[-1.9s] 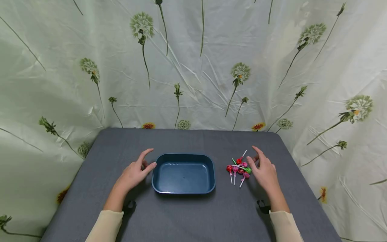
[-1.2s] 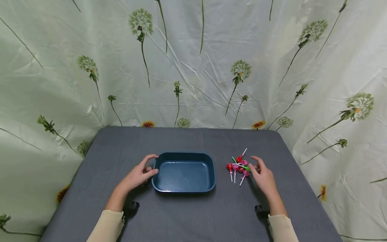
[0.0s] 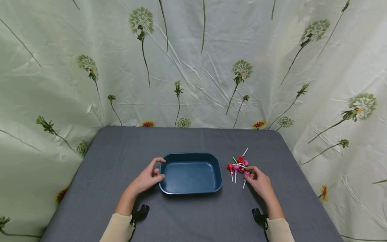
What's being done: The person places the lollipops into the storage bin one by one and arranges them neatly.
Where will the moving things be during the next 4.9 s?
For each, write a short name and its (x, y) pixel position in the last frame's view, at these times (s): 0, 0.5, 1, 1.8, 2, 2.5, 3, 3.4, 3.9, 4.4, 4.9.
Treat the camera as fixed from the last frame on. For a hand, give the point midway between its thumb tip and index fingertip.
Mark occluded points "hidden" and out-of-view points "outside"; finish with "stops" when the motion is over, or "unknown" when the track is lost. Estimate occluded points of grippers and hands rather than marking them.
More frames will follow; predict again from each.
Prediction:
pink lollipop: (246, 176) (246, 176) (239, 172) (209, 167) (204, 166) (190, 165) (180, 168) (176, 169) (173, 172) (170, 175) (170, 176)
right hand: (245, 174) (245, 176) (238, 168) (207, 165) (201, 163) (186, 163) (176, 165) (172, 167) (168, 170) (166, 172) (166, 174)

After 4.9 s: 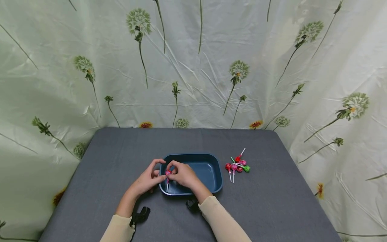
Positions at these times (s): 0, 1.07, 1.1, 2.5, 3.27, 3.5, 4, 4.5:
right hand: (164, 175) (165, 176) (165, 176) (183, 164) (203, 156) (208, 155) (218, 154) (224, 156)

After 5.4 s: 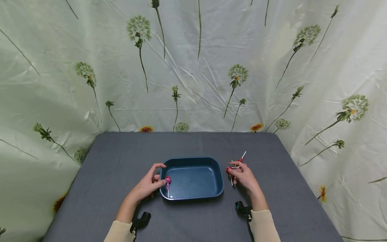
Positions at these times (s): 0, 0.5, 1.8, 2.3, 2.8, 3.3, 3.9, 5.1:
red lollipop: (229, 172) (229, 173) (228, 173) (227, 171) (226, 166) (217, 165) (208, 165) (189, 169)
right hand: (228, 168) (227, 170) (227, 172) (226, 170) (225, 164) (215, 163) (206, 163) (186, 168)

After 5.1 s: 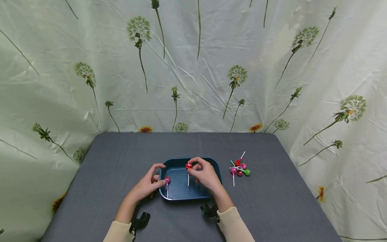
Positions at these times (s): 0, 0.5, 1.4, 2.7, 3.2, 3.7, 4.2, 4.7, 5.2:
red lollipop: (189, 169) (183, 172) (174, 179) (172, 184) stops
right hand: (186, 168) (180, 170) (171, 179) (171, 180) (178, 169) (198, 161) (215, 159) (225, 161) (231, 165)

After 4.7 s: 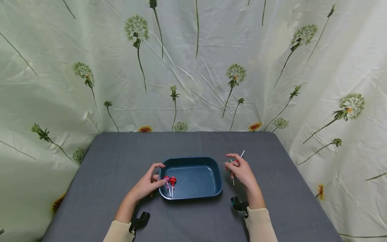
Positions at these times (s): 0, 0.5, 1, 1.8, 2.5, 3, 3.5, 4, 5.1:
pink lollipop: (233, 173) (233, 173) (233, 172) (223, 171) (223, 170) (226, 170) (229, 166) (225, 164) (201, 169)
right hand: (224, 160) (231, 164) (231, 169) (228, 170) (221, 169) (224, 168) (227, 163) (223, 161) (198, 167)

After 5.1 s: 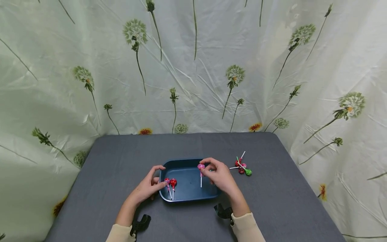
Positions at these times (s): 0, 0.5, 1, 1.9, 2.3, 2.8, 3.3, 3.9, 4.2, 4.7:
pink lollipop: (201, 170) (191, 175) (185, 179) (179, 183) stops
right hand: (198, 168) (187, 173) (181, 177) (175, 182) (175, 183) (175, 184) (176, 185) (177, 176) (182, 171) (192, 165)

